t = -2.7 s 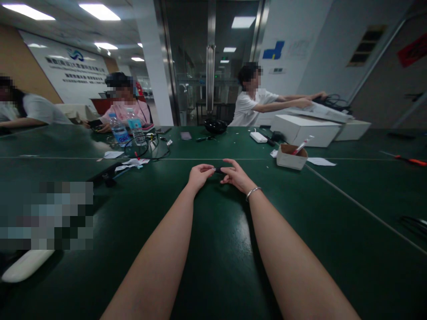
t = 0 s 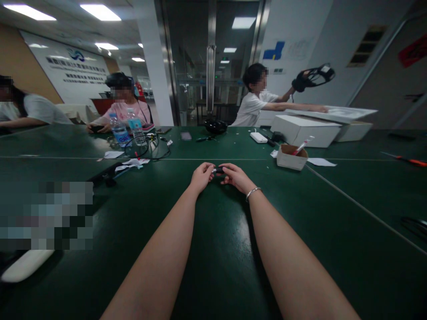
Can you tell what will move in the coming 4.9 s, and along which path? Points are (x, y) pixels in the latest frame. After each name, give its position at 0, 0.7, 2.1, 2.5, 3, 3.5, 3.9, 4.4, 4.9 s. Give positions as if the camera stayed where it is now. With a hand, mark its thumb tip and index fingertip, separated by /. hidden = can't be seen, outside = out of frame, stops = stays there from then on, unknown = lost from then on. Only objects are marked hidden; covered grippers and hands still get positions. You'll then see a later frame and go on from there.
small silver-tipped USB drive: (214, 170) (215, 168) (214, 168) (215, 168) (216, 169) (208, 164) (214, 169) stops
left hand: (213, 166)/(215, 167) (214, 167)/(213, 164) (215, 169)/(214, 166) (216, 170)/(215, 167) (216, 170)/(215, 169) (207, 162)/(209, 168) (214, 166)/(214, 172) (214, 165)/(213, 174) (213, 165)/(213, 176)

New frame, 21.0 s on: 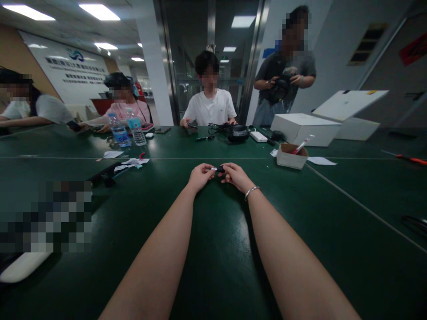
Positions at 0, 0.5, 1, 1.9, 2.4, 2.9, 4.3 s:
left hand: (216, 170)/(214, 169) (213, 166)/(213, 172) (206, 163)/(209, 171) (211, 164)/(211, 174) stops

